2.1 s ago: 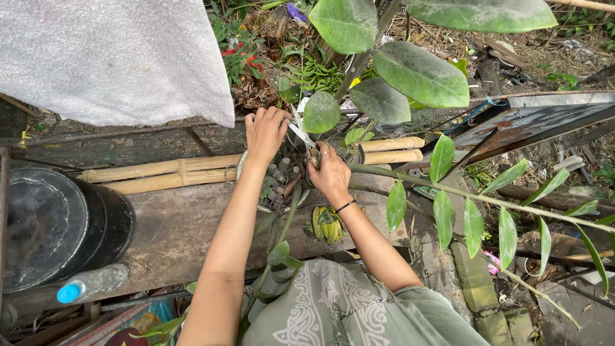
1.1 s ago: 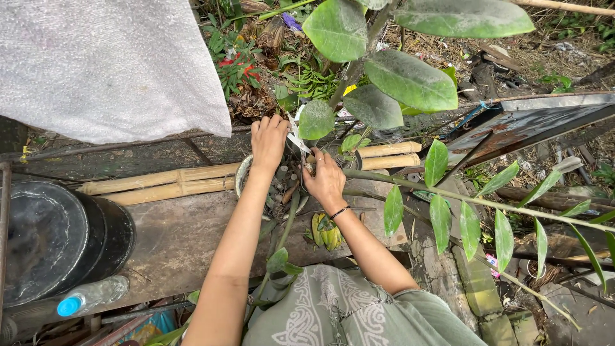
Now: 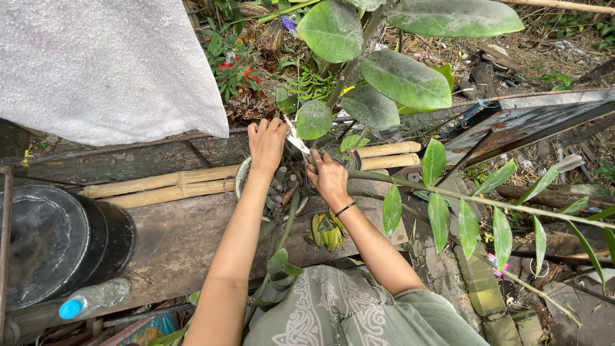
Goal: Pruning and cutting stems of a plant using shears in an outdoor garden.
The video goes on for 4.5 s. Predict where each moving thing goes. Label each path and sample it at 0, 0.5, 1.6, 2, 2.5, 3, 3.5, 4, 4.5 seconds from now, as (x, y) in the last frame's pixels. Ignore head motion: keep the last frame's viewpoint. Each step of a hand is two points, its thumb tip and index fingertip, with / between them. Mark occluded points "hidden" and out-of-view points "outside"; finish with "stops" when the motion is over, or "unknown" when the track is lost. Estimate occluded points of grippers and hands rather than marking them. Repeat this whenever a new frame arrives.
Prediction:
metal shears with dark handles: (305, 151) (302, 150) (301, 148) (304, 149) (302, 148) (302, 146) (306, 151) (315, 161) (355, 222)
left hand: (285, 132)/(286, 130) (284, 131)/(285, 129) (281, 130)/(284, 126) (284, 129)/(286, 127) (284, 126)/(284, 125) (284, 126)/(286, 126) (284, 126)/(285, 122) (262, 123)/(262, 117) (333, 202)/(332, 198)
right hand: (308, 172)/(312, 148) (299, 168)/(310, 147) (300, 168)/(309, 145) (306, 168)/(312, 147) (303, 166)/(311, 144) (301, 163)/(309, 143) (311, 165)/(312, 148) (322, 183)/(326, 169) (360, 242)/(363, 223)

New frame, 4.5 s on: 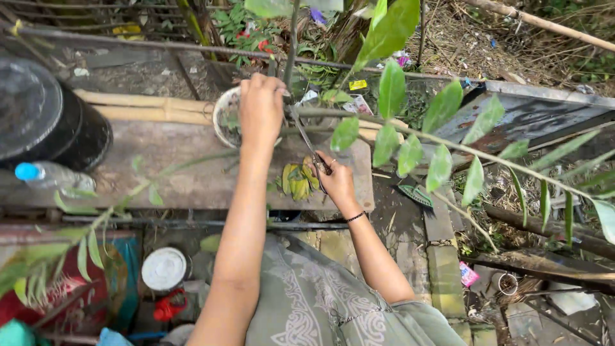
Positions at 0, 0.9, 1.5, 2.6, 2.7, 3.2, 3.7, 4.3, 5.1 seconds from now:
metal shears with dark handles: (310, 147) (336, 191) (334, 199) (293, 148) (294, 147) (294, 142) (292, 128) (295, 135) (302, 164)
left hand: (279, 91)/(279, 87) (303, 175)/(302, 172) (312, 158)/(308, 148) (295, 125)/(289, 111) (293, 129)/(290, 108) (286, 120)/(287, 113) (285, 116)/(287, 110) (279, 109)/(278, 101) (293, 146)/(292, 138)
right hand: (310, 167)/(319, 152) (337, 209)/(343, 195) (330, 206)/(331, 195) (298, 154)/(285, 162) (300, 151)/(285, 158) (300, 138)/(284, 150) (297, 120)/(283, 134) (301, 138)/(289, 148) (305, 183)/(306, 193)

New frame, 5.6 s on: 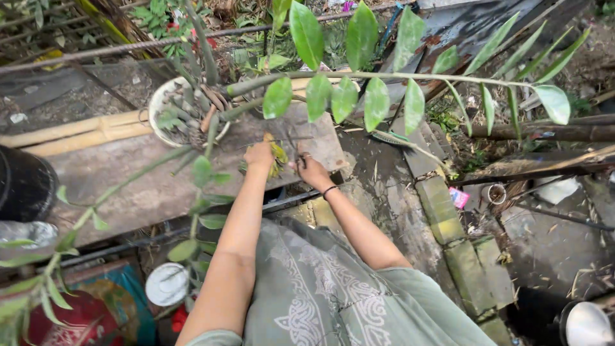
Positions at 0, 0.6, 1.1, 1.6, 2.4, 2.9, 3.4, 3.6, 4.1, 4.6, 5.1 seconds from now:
metal shears with dark handles: (295, 151) (298, 177) (268, 150) (247, 105) (241, 93) (239, 96) (238, 94) (238, 97) (253, 110) (241, 82) (234, 86)
left hand: (274, 158)/(268, 151) (270, 157)/(263, 145) (226, 118)/(223, 109) (237, 101)/(230, 102) (243, 103)/(234, 98) (240, 103)/(236, 99) (236, 101)/(230, 92) (238, 100)/(229, 96) (232, 103)/(230, 101) stops
right hand: (288, 165)/(301, 157) (297, 185)/(298, 174) (274, 155)/(266, 159) (246, 107)/(250, 123) (237, 93)/(243, 112) (236, 85)/(235, 104) (237, 85)/(234, 103) (237, 90)/(238, 107) (249, 122)/(273, 124) (254, 89)/(257, 85) (244, 91)/(243, 84)

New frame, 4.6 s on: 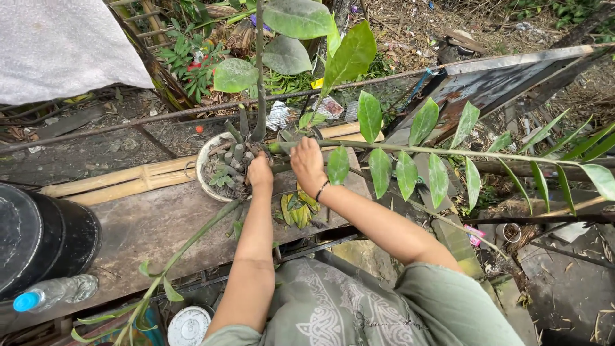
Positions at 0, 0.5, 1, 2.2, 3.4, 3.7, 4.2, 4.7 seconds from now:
metal shears with dark handles: (286, 150) (276, 151) (275, 152) (272, 157) (272, 180) (295, 218) (346, 226) (353, 228)
left hand: (264, 160)/(263, 159) (266, 162)/(265, 160) (266, 163)/(264, 160) (258, 165)/(257, 162) (252, 167)/(249, 166) (278, 196)/(274, 193) (308, 215)/(302, 218) (315, 217)/(313, 213)
right hand: (298, 157)/(301, 153) (285, 155)/(284, 149) (284, 156)/(286, 153) (282, 155)/(279, 149) (281, 181)/(285, 180) (294, 227)/(291, 219) (348, 237)/(344, 228) (357, 241)/(354, 228)

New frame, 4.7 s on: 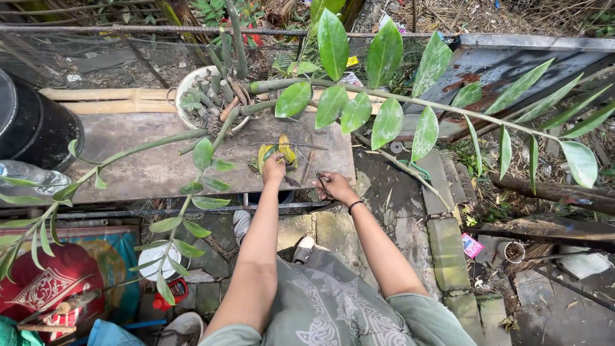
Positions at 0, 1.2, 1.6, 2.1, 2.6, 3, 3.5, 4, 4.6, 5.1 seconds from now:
metal shears with dark handles: (313, 170) (220, 97) (222, 98) (222, 88) (198, 86) (197, 79) (213, 62) (223, 61) (222, 75) (220, 69)
left hand: (283, 156)/(284, 153) (191, 82)/(177, 75) (191, 100)/(193, 98) (190, 101)/(189, 87) (186, 109)/(182, 90) (182, 99)/(184, 82) (205, 86)/(215, 72) (191, 47)/(195, 41) (197, 66)/(204, 57) (201, 68)/(207, 46)
right hand: (312, 181)/(316, 173) (220, 113)/(228, 101) (220, 112)/(228, 101) (221, 103)/(229, 92) (198, 95)/(205, 92) (186, 82)/(202, 80) (214, 76)/(225, 64) (218, 78)/(236, 64) (221, 91)/(233, 76) (226, 85)/(230, 68)

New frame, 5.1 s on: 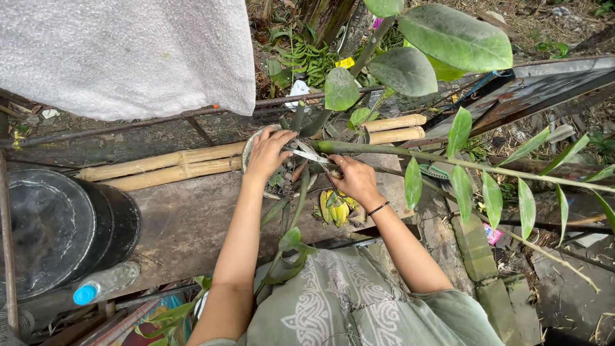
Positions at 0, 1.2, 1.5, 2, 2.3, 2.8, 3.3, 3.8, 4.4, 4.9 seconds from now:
metal shears with dark handles: (320, 160) (319, 153) (319, 153) (321, 152) (321, 151) (317, 150) (319, 151) (317, 148) (318, 151) (310, 150)
left hand: (291, 156)/(295, 132) (288, 156)/(293, 134) (287, 156)/(293, 135) (291, 157)/(293, 138) (291, 157)/(293, 138) (286, 160)/(290, 138) (287, 160)/(290, 137) (263, 148)/(264, 143) (291, 166)/(279, 160) (292, 167)/(281, 162)
right hand: (330, 176)/(330, 158) (327, 170)/(328, 150) (328, 170)/(327, 150) (334, 168)/(328, 148) (338, 164)/(329, 146) (333, 163)/(326, 145) (336, 164)/(325, 145) (327, 166)/(327, 144) (331, 167)/(327, 146) (317, 166)/(320, 144)

